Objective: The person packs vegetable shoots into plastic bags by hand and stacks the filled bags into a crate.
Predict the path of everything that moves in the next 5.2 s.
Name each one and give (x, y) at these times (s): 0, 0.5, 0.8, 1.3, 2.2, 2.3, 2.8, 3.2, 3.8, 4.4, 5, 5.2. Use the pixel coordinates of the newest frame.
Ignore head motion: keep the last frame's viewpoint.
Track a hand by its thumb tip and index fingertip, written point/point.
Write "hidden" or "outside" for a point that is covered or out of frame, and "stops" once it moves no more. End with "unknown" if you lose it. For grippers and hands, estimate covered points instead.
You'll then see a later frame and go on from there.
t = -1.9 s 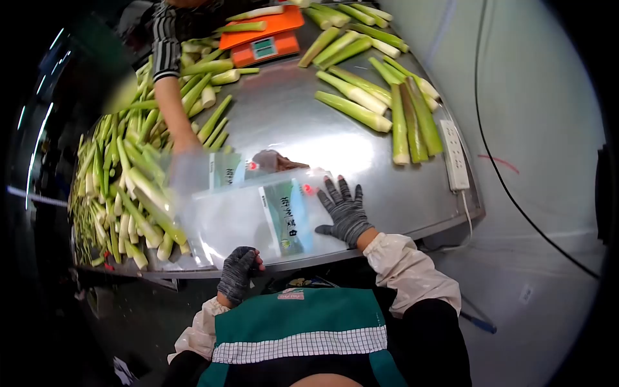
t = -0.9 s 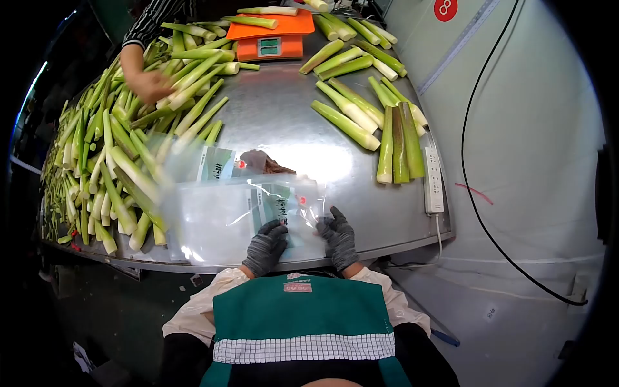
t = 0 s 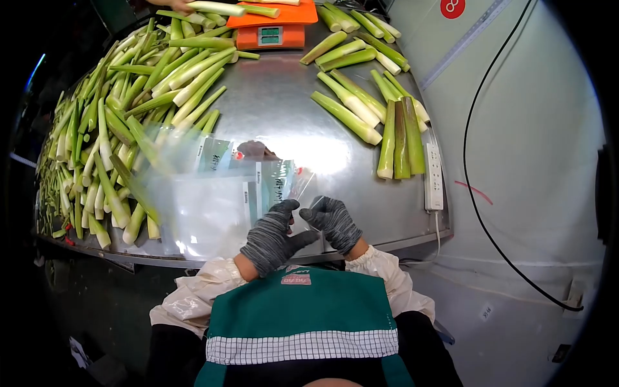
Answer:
clear plastic bag with green label: (242, 198) (255, 179) (263, 177) (254, 193) (266, 153) (266, 152) (266, 144) (272, 136) (312, 172) (260, 179) (267, 175) (264, 173)
bunch of three green shoots, one brownish: (400, 139) (400, 139) (400, 139) (400, 139) (398, 142) (396, 141) (398, 151) (432, 170) (385, 218) (370, 202) (363, 203) (361, 206)
left hand: (310, 232)/(297, 208) (305, 230)/(290, 207) (289, 227)/(283, 209) (281, 218)/(278, 208) (281, 184)/(279, 180) (281, 183)/(280, 179) (278, 174)/(278, 165) (296, 175)/(293, 172) (339, 202)/(329, 204) (321, 199)/(318, 199) (302, 203)/(297, 203) (307, 198)/(305, 198)
right hand: (303, 212)/(311, 217) (301, 206)/(298, 215) (290, 215)/(295, 217) (297, 211)/(297, 205) (385, 114)/(411, 92) (386, 113)/(411, 90) (399, 112)/(413, 102) (460, 146)/(470, 135) (434, 191)/(428, 183) (413, 201)/(414, 195) (403, 198)/(418, 198) (400, 204)/(413, 204)

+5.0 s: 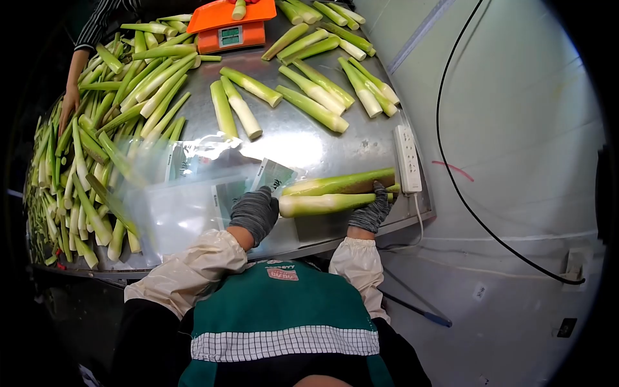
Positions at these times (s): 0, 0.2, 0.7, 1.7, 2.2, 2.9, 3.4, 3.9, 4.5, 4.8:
clear plastic bag with green label: (232, 175) (230, 174) (228, 167) (225, 167) (220, 170) (215, 171) (212, 170) (202, 175) (219, 161) (245, 156)
bunch of three green shoots, one brownish: (336, 193) (335, 196) (309, 218) (301, 214) (296, 220) (290, 216) (281, 220) (276, 222) (284, 224) (287, 223)
left hand: (270, 200)/(265, 200) (274, 194)/(273, 195) (253, 198)/(250, 195) (257, 207)/(253, 203) (259, 217)/(257, 214) (262, 217)/(258, 213) (250, 229)/(247, 227) (264, 216)/(256, 196) (275, 184)/(276, 176) (278, 219)/(281, 212)
right hand: (374, 183)/(391, 182) (373, 190)/(387, 188) (367, 256)/(358, 230) (337, 255)/(323, 235) (328, 262)/(322, 240) (311, 259)/(316, 235) (305, 257)/(300, 236) (299, 259)/(303, 234) (301, 254)/(308, 228) (301, 249)/(304, 226)

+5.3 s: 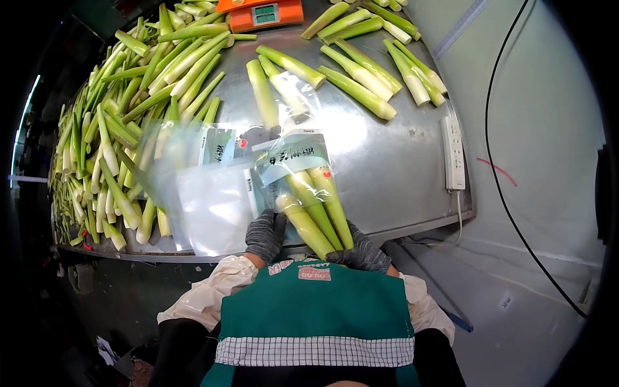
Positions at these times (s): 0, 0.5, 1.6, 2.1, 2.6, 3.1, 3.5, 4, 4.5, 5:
clear plastic bag with green label: (288, 145) (296, 142) (323, 164) (294, 175) (293, 175) (296, 186) (321, 147) (365, 111) (408, 127) (402, 144)
bunch of three green shoots, one brownish: (315, 210) (312, 210) (351, 219) (308, 232) (309, 231) (308, 223) (327, 98) (369, 112) (407, 140) (401, 163)
left hand: (283, 217)/(276, 219) (280, 199)/(270, 189) (310, 198)/(310, 196) (267, 224)/(266, 219) (269, 219)/(265, 218) (256, 208)/(254, 209) (235, 126)/(233, 131) (282, 21)/(279, 29) (341, 10)/(337, 21) (342, 37)/(343, 45)
right hand: (332, 252)/(329, 218) (324, 253)/(318, 226) (383, 238)/(345, 238) (351, 234)/(348, 216) (331, 229)/(342, 206) (338, 211)/(341, 206) (397, 163)/(402, 162) (456, 115)/(459, 113) (494, 129)/(500, 129) (466, 161)/(475, 158)

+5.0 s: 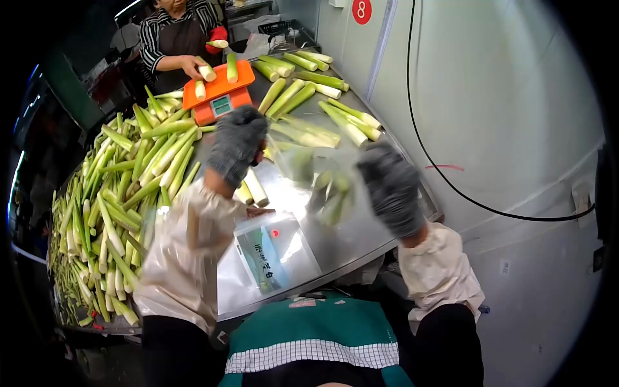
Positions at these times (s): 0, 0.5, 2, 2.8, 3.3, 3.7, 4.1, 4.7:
clear plastic bag with green label: (317, 174) (320, 199) (328, 217) (357, 226) (362, 213) (353, 210) (343, 205) (348, 202)
bunch of three green shoots, one brownish: (321, 186) (325, 206) (328, 222) (360, 230) (362, 214) (354, 212) (341, 205) (344, 202)
left hand: (267, 123)/(269, 128) (273, 146)/(274, 151) (328, 178)/(322, 174) (379, 182)/(370, 180) (374, 163)/(362, 165) (356, 160)/(349, 161) (346, 155)/(340, 160) (338, 164)/(338, 160)
right hand: (362, 166)/(365, 161) (370, 166)/(375, 163) (356, 199)/(349, 191) (404, 225)/(391, 208) (403, 214)/(396, 204) (389, 216)/(378, 199) (371, 189)/(377, 194) (367, 196)/(368, 190)

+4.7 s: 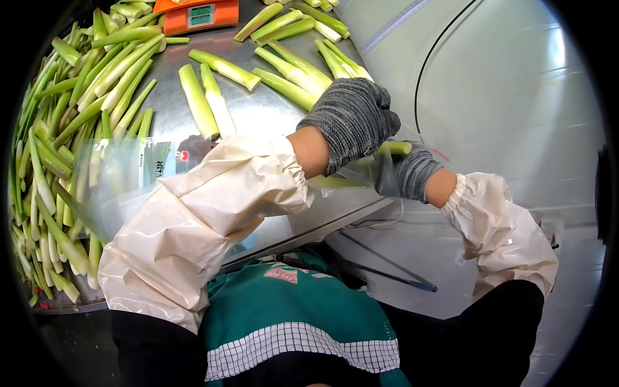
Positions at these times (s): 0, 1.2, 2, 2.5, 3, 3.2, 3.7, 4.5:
clear plastic bag with green label: (363, 168) (368, 159) (415, 144) (459, 263) (425, 348) (404, 353) (328, 344) (356, 326)
bunch of three green shoots, one brownish: (358, 166) (364, 166) (409, 156) (455, 268) (423, 351) (403, 355) (327, 344) (355, 324)
left hand: (380, 126)/(378, 120) (380, 123)/(374, 118) (400, 82)/(397, 83) (469, 174)/(482, 185) (453, 315)/(455, 315) (419, 334)/(422, 334) (329, 337)/(324, 338) (375, 306)/(376, 303)
right hand: (376, 164)/(376, 157) (415, 156)/(403, 140) (461, 156)/(460, 150) (501, 274)/(500, 275) (436, 365)/(438, 362) (410, 374)/(411, 372) (341, 360)/(341, 359) (344, 322)/(348, 320)

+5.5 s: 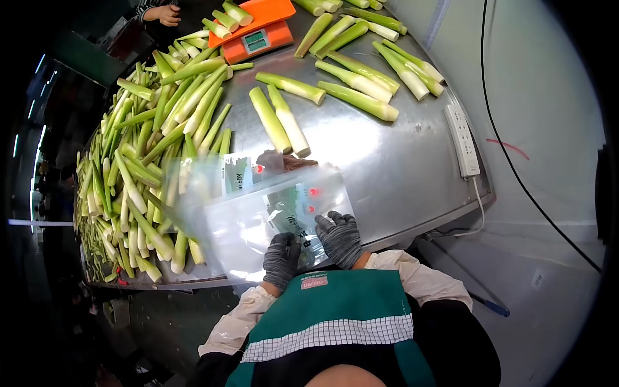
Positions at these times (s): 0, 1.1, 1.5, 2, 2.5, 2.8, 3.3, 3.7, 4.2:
clear plastic bag with green label: (271, 223) (273, 227) (266, 223) (242, 217) (236, 214) (239, 213) (242, 219) (258, 217) (264, 216)
bunch of three pale green shoots: (357, 85) (357, 85) (357, 85) (357, 85) (354, 77) (361, 81) (392, 89) (397, 156) (365, 205)
left hand: (299, 243)/(292, 235) (319, 239)/(298, 221) (331, 243)/(291, 217) (299, 239)/(265, 222) (272, 239)/(264, 237) (275, 237)/(267, 230) (271, 225)/(266, 220) (300, 211)/(298, 209) (300, 212)/(297, 209)
right hand: (326, 236)/(320, 225) (339, 232)/(336, 230) (309, 219)/(305, 221) (287, 225)/(274, 227) (338, 98)/(329, 60) (331, 83)/(329, 54) (372, 54)/(374, 46) (443, 112)/(441, 93) (395, 173)/(395, 167)

